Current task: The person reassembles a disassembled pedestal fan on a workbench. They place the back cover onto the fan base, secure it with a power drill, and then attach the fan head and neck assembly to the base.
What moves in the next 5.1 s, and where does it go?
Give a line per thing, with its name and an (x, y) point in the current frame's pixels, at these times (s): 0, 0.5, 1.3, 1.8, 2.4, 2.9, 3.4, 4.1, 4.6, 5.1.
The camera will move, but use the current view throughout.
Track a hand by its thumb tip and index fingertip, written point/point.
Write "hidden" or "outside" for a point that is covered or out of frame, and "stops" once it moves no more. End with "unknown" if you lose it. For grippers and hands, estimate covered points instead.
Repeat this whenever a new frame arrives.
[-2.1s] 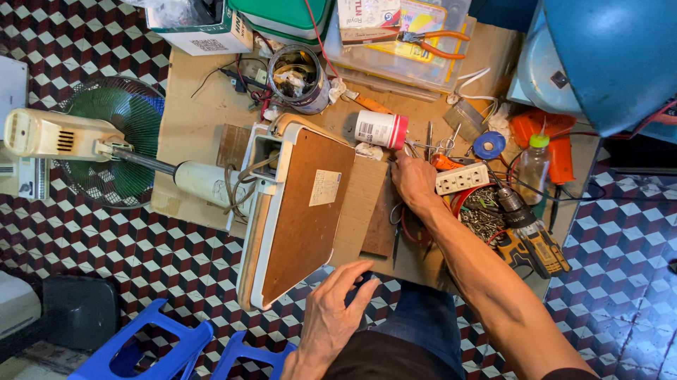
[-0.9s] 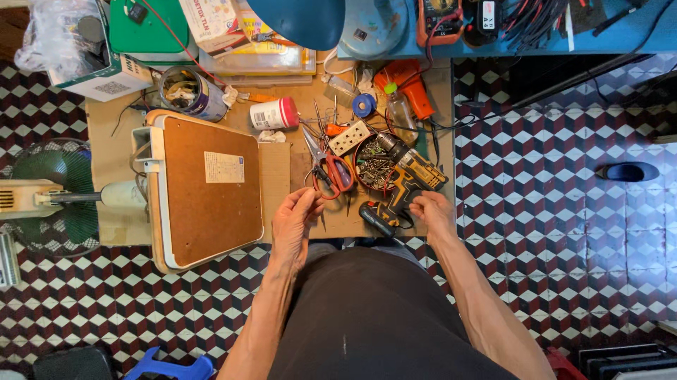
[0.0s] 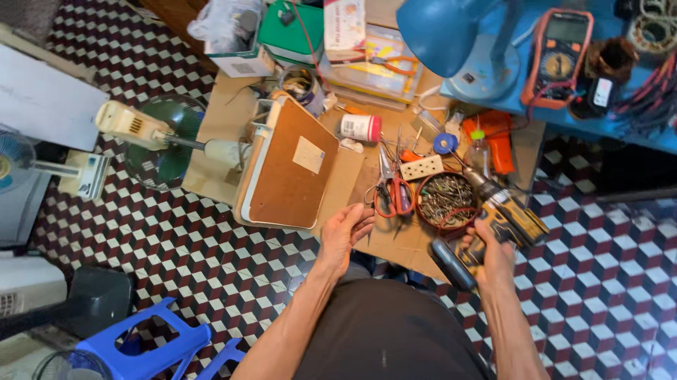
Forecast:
yellow and black cordless drill: (504, 222) (459, 208) (402, 156) (378, 136) (367, 133) (367, 133) (372, 131) stops
cream pedestal fan with brown-bottomed base: (264, 160) (264, 160) (264, 160) (264, 160) (264, 160) (264, 160) (276, 172) (278, 172) stops
left hand: (356, 207)/(364, 206) (325, 153)/(334, 150) (300, 115)/(311, 120) (294, 119)/(296, 115) (291, 122)/(290, 118) (282, 129)/(276, 126) (278, 135)/(246, 119) stops
right hand: (477, 223)/(478, 223) (441, 222)/(440, 205) (385, 172)/(387, 170) (357, 150)/(350, 149) (347, 148)/(345, 142) (343, 147)/(341, 141) (348, 146)/(349, 144) (349, 145)/(349, 144) (348, 146)/(350, 143) (355, 147)/(358, 134)

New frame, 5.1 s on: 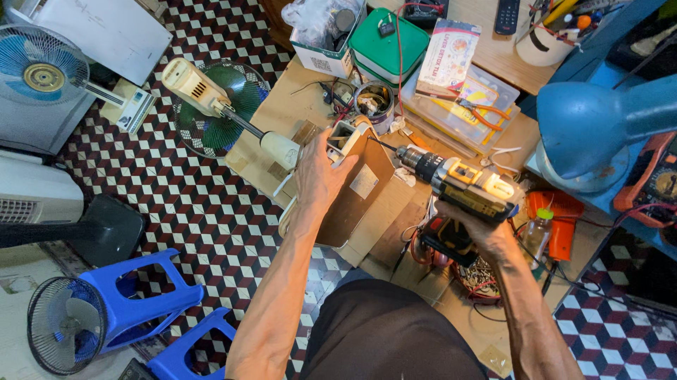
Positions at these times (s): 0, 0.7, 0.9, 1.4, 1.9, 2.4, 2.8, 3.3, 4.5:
yellow and black cordless drill: (468, 195) (506, 288) (510, 302) (524, 316) (493, 319) (457, 334) (451, 323) (413, 293) (408, 280)
cream pedestal fan with brown-bottomed base: (336, 185) (318, 170) stops
left hand: (355, 157)/(329, 128) (427, 202)/(428, 187) (423, 195)/(425, 186) (435, 188)/(433, 182) (386, 238)/(392, 234) (355, 254)/(362, 255) (362, 244)/(364, 250) (351, 223)/(356, 220) (305, 230)/(284, 199)
right hand: (438, 206)/(444, 189) (481, 293)/(486, 288) (482, 301)/(489, 297) (493, 309)/(501, 302) (461, 328)/(460, 310) (431, 346)/(425, 328) (424, 332)/(420, 317) (391, 294)/(389, 284) (388, 282)/(385, 284)

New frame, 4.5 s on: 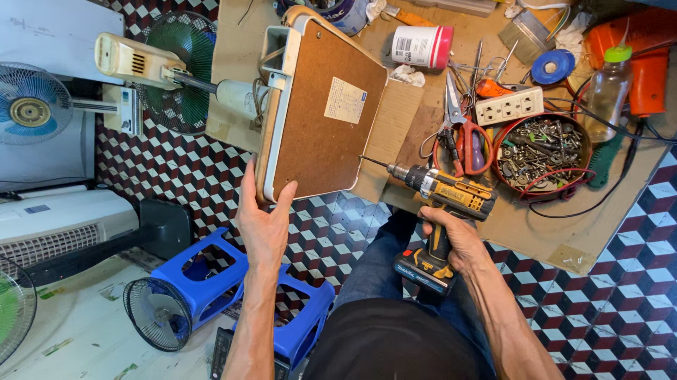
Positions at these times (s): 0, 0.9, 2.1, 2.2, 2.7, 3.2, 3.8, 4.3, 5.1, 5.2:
yellow and black cordless drill: (451, 201) (451, 197) (609, 237) (615, 233) (624, 216) (575, 200) (565, 194) (557, 190) (536, 162) (529, 152)
red-handled scissors: (462, 133) (462, 133) (469, 130) (482, 122) (551, 131) (562, 105) stops
bunch of screwdrivers and pliers: (480, 140) (480, 140) (480, 140) (480, 140) (480, 140) (480, 140) (465, 141) (472, 130) stops
cardboard sheet with white edge: (394, 125) (394, 125) (394, 125) (394, 125) (394, 125) (394, 125) (394, 125) (394, 125) (390, 90) (387, 88)
left hand: (293, 186)/(255, 157) (293, 183)/(258, 152) (469, 136)/(441, 137) (483, 140)/(465, 130) (522, 145)/(522, 122) (444, 89)/(442, 86) (472, 111)/(476, 95) (424, 100)/(421, 78) (413, 114)/(412, 94) (408, 102)/(406, 85)
right hand: (425, 211)/(423, 214) (422, 209)/(419, 207) (563, 238)/(571, 217) (568, 232)/(579, 212) (576, 212)/(590, 190) (533, 199)/(541, 182) (524, 192)/(536, 176) (516, 189)/(527, 174) (500, 165)/(506, 151) (491, 158)/(495, 147)

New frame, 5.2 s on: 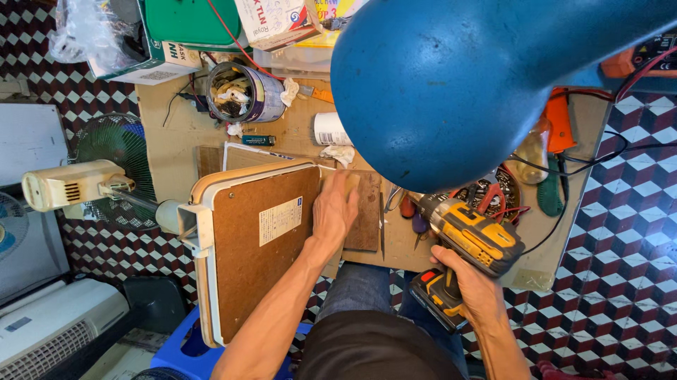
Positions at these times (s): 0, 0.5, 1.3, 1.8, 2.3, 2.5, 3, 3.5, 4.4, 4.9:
yellow and black cordless drill: (472, 239) (480, 236) (504, 254) (508, 273) (523, 288) (530, 295) (534, 305) (539, 306) (525, 314) (473, 288)
bunch of screwdrivers and pliers: (414, 210) (414, 210) (414, 210) (419, 200) (422, 194) (421, 190) (430, 181) (425, 184) (391, 107) (386, 154)
white jar with pink lid: (332, 129) (325, 96) (332, 108) (337, 115) stops
cardboard sheet with white edge: (328, 185) (343, 224) stops
left hand: (352, 191)/(347, 173) (355, 130)/(358, 111) (388, 163)/(385, 134) (429, 212)/(399, 180) (434, 222)/(406, 186) (430, 210)/(404, 179) (438, 193)/(403, 152) (437, 183)/(420, 169) (388, 114)/(382, 84) (394, 200)/(390, 185)
right hand: (438, 251)/(442, 233) (444, 245)/(445, 230) (470, 261)/(474, 240) (470, 276)/(478, 254) (484, 289)/(493, 267) (490, 295)/(499, 273) (496, 305)/(503, 283) (498, 305)/(504, 285) (488, 320)/(494, 296) (451, 306)/(455, 292)

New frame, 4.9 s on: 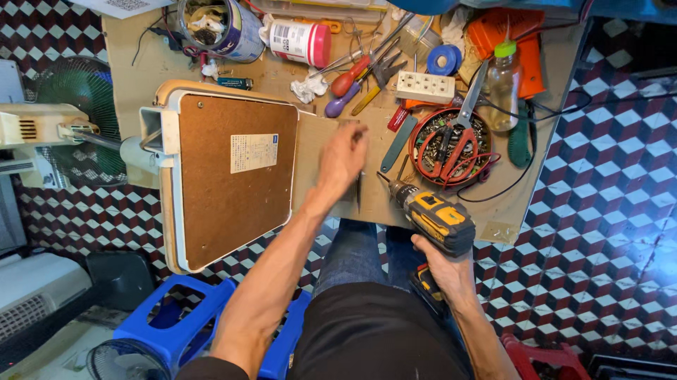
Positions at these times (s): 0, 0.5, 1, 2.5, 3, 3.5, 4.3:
yellow and black cordless drill: (436, 222) (480, 245) (480, 245) (491, 240) (507, 245) (522, 260) (522, 262)
white power strip: (425, 88) (425, 88) (427, 95) hidden hidden hidden (400, 22)
orange-handled screwdriver: (415, 103) (415, 103) (415, 103) (422, 114) (391, 90) (380, 82) (380, 82)
flat grey-green blade tool: (399, 144) (391, 123) hidden hidden (380, 128) (383, 118) (374, 131)
left hand: (364, 139)/(361, 126) (398, 139)/(380, 112) (402, 118)/(412, 78) (405, 132)/(406, 116) (369, 102)/(375, 82) (392, 152)/(390, 130) (386, 167)/(379, 169)
right hand: (415, 239)/(420, 228) (452, 258)/(458, 246) (453, 258)/(459, 247) (459, 248)/(460, 234) (475, 250)/(479, 234) (488, 263)/(495, 245) (498, 274)/(495, 257)

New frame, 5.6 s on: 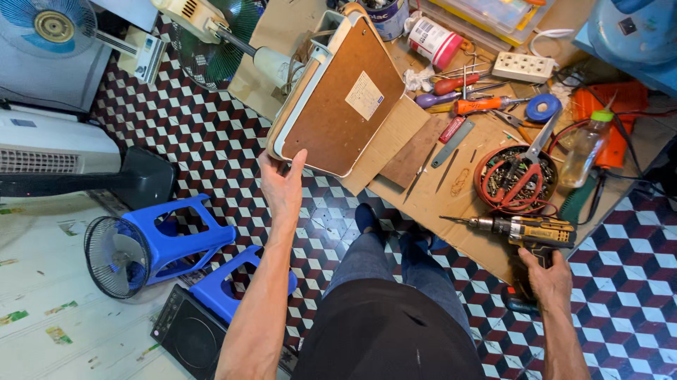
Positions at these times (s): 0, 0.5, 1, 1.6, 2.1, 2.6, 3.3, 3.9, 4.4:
yellow and black cordless drill: (534, 236) (526, 223) stops
cream pedestal fan with brown-bottomed base: (317, 93) (318, 94) (317, 80) (317, 80) (317, 80) (310, 95) (282, 91) (273, 104) (274, 106)
cardboard sheet with white edge: (387, 139) (387, 139) (387, 139) (387, 139) (387, 139) (387, 139) (346, 103) (338, 106) (334, 107)
left hand: (303, 154)/(281, 144) (303, 152)/(284, 145) (277, 150)/(284, 139) (216, 125)/(247, 139) (264, 84)/(280, 102) (285, 65)/(312, 81) (264, 59)/(285, 77) (246, 75)/(262, 84) (246, 76)/(262, 85)
right hand: (522, 252)/(544, 253) (522, 255)/(549, 252) (389, 169)/(411, 162) (283, 81)/(312, 75) (352, 107)/(368, 117) (357, 161)/(365, 169) (390, 93)/(397, 79) (367, 93)/(382, 72) (390, 106)/(397, 95)

